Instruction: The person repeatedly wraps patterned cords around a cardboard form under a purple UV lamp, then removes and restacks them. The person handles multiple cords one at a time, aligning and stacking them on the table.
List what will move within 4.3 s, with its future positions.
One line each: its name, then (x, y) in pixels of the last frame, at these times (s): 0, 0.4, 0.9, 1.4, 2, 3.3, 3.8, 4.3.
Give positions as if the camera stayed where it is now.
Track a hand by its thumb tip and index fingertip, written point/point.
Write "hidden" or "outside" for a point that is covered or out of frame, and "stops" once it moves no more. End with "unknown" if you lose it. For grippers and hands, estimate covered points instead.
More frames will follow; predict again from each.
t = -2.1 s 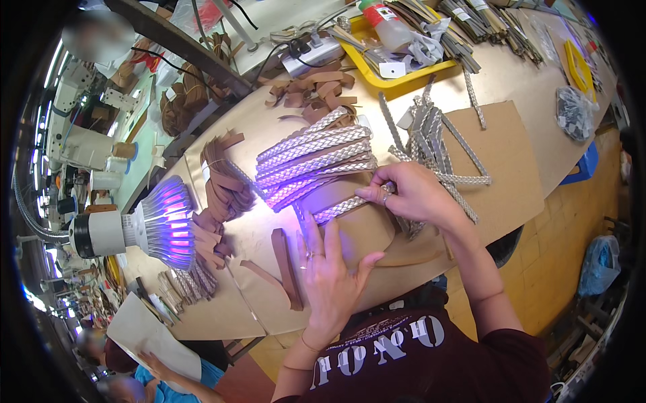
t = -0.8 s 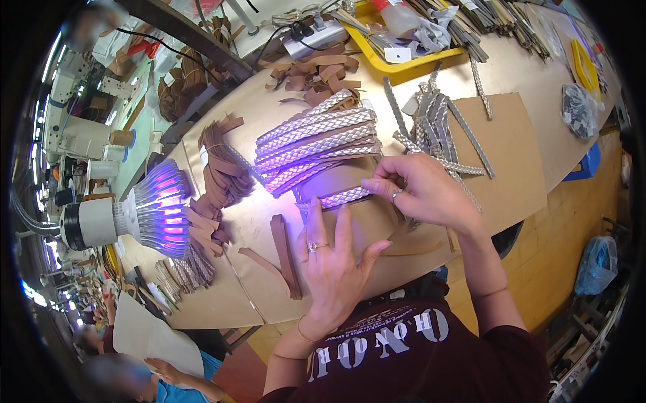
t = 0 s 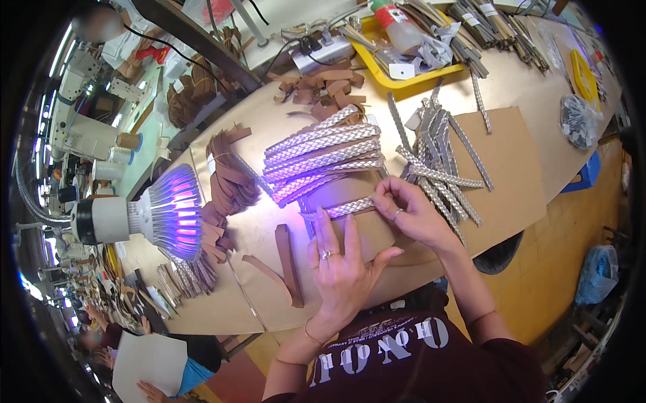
silver braided cord: (348, 209) (347, 205) (348, 207) (346, 209) (346, 210) (321, 142) (326, 145) hidden
left hand: (396, 250)/(347, 217) (396, 249)/(357, 211) (393, 248)/(365, 210) (393, 248)/(365, 213) (393, 252)/(368, 213) (368, 181)/(298, 128) (349, 183)/(303, 151) (255, 257)/(253, 250)
right hand: (375, 191)/(374, 200) (374, 200)/(371, 196) (371, 200)/(375, 203) (376, 200)/(383, 202) (374, 202)/(380, 204) (369, 131)/(374, 136) (410, 115)/(418, 116) (360, 213)/(370, 209)

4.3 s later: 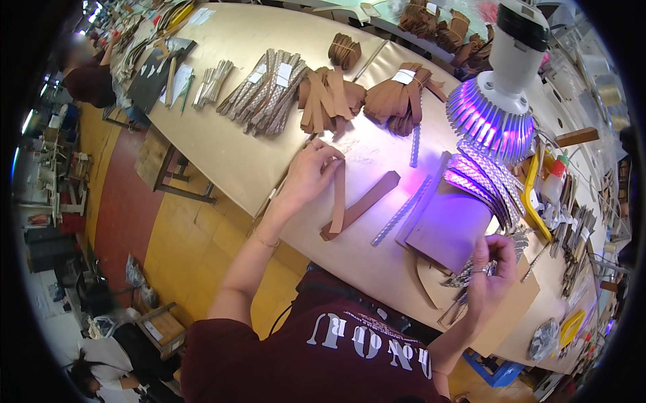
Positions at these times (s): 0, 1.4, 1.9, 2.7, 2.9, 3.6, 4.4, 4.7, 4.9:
silver braided cord: (511, 278) (511, 278) (511, 266) (463, 258) (442, 244) (378, 260) (372, 258) stops
brown leather strip: (339, 196) (455, 229) (461, 227) stops
left hand: (338, 163)/(342, 156) (427, 208)/(424, 196) (412, 206)/(413, 195) (466, 232)/(475, 219) (450, 235)/(462, 230) (393, 286)/(399, 276) (376, 300)/(392, 284) stops
right hand: (478, 241)/(482, 245) (470, 242)/(478, 241) (508, 280)/(511, 284) (450, 271)/(452, 267) (451, 267)/(461, 253) (401, 290)/(402, 293) (406, 290)/(408, 292) (399, 288)/(403, 289) (405, 290)/(403, 293)

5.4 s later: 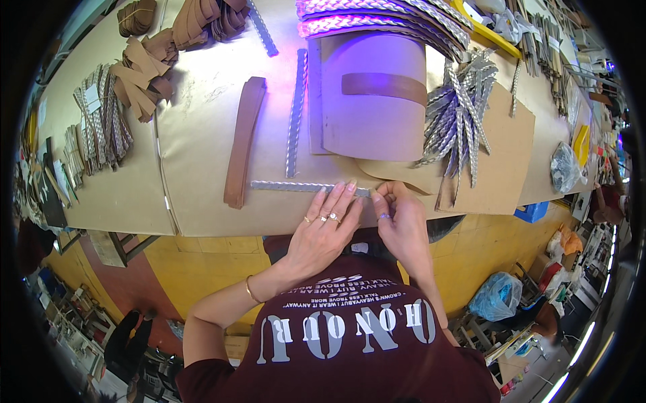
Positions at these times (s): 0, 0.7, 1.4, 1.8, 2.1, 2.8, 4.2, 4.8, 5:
silver braided cord: (311, 187) (317, 184) (313, 191) (381, 95) (392, 66) (414, 29) (409, 91) stops
left hand: (351, 224)/(355, 200) (334, 223)/(320, 184) (353, 205)/(353, 191) (328, 69)/(337, 57) (342, 51)/(352, 41) (288, 37)/(332, 43) (394, 155)/(372, 104) stops
right hand: (376, 197)/(380, 198) (387, 215)/(372, 195) (433, 190)/(438, 177) (401, 128)/(403, 113) (424, 85)/(424, 78) (437, 9)/outside (397, 84)/(421, 96) stops

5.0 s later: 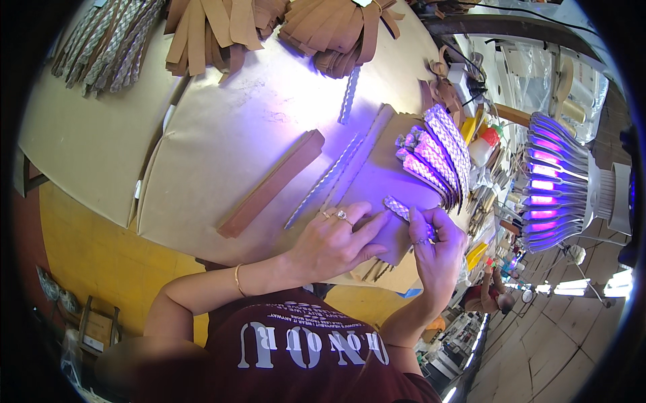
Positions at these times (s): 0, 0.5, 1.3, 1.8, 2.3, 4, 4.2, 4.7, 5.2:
silver braided cord: (414, 219) (416, 219) (406, 220) (405, 225) (405, 221) (399, 222) (393, 220) (380, 210) (380, 213)
left hand: (381, 250)/(387, 213) (383, 250)/(390, 208) (367, 240)/(379, 204) (368, 252)/(380, 213) (373, 257)/(378, 214) stops
right hand: (412, 211)/(419, 224) (409, 211)/(415, 223) (420, 224)/(422, 233) (420, 231)/(428, 238) (420, 225)/(424, 235) (419, 230)/(410, 237) (411, 225)/(400, 230) (401, 218)/(387, 224) (402, 215)/(387, 221)

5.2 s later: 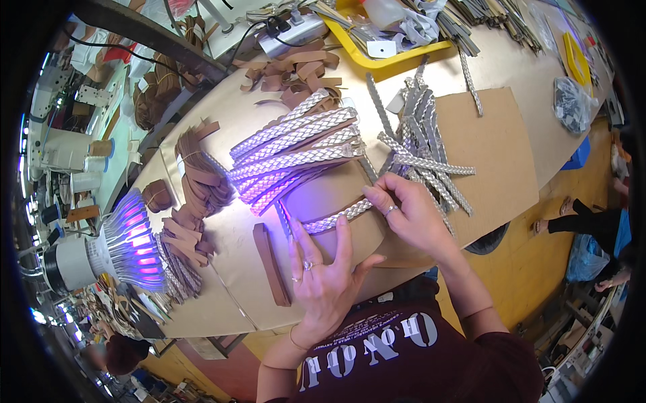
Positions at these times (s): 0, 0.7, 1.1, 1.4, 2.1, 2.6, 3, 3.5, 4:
silver braided cord: (339, 218) (333, 212) (313, 214) (305, 132) hidden hidden hidden hidden hidden
silver braided cord: (435, 166) (435, 166) (435, 166) (435, 166) (435, 166) (451, 182) (466, 149) stops
brown leather strip: (404, 262) (404, 262) (404, 262) (404, 262) (404, 262) (404, 262) (404, 262) (386, 259) (353, 298)
left hand: (380, 253)/(340, 217) (379, 245)/(343, 210) (358, 270)/(281, 244) (329, 165)/(258, 112) (328, 170)/(274, 123) (244, 238)/(221, 223) (264, 242)/(250, 235) (265, 228)/(258, 224) (321, 295)/(318, 260)
right hand: (366, 192)/(377, 201) (366, 184)/(370, 190) (366, 173)/(370, 186) (335, 104)/(353, 118) (485, 132)/(487, 138) (454, 172)/(462, 165) (484, 150)/(494, 140) (401, 263)/(406, 245) (375, 305)/(378, 300)

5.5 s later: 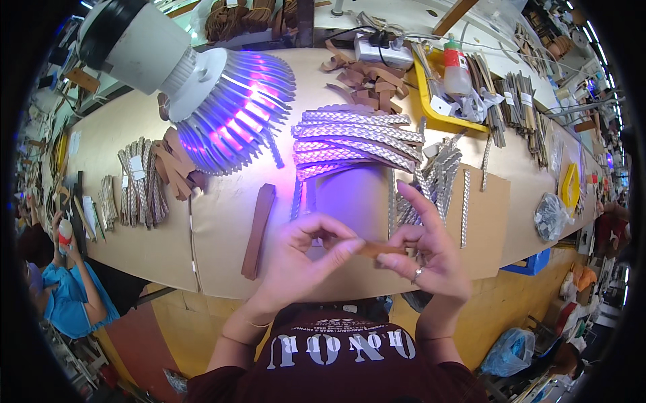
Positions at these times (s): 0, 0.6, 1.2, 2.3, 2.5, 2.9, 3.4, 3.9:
silver braided cord: (465, 209) (465, 209) (465, 214) (376, 207) (379, 207) (331, 216) (333, 263) (330, 263)
brown leather strip: (378, 250) (361, 206) stops
left hand: (354, 242)/(352, 236) (312, 203)/(310, 198) (273, 220)/(267, 205) (307, 202)/(318, 171) (312, 198)/(325, 173) (326, 216)/(344, 194) (357, 281)/(361, 267) (358, 297)/(365, 270)
right hand: (382, 261)/(401, 185) (393, 209)/(416, 177) (463, 216)/(472, 210) (375, 216)/(381, 206) (380, 222)/(385, 209) (358, 281)/(348, 258) (378, 267)/(384, 262) (380, 271)/(385, 265)

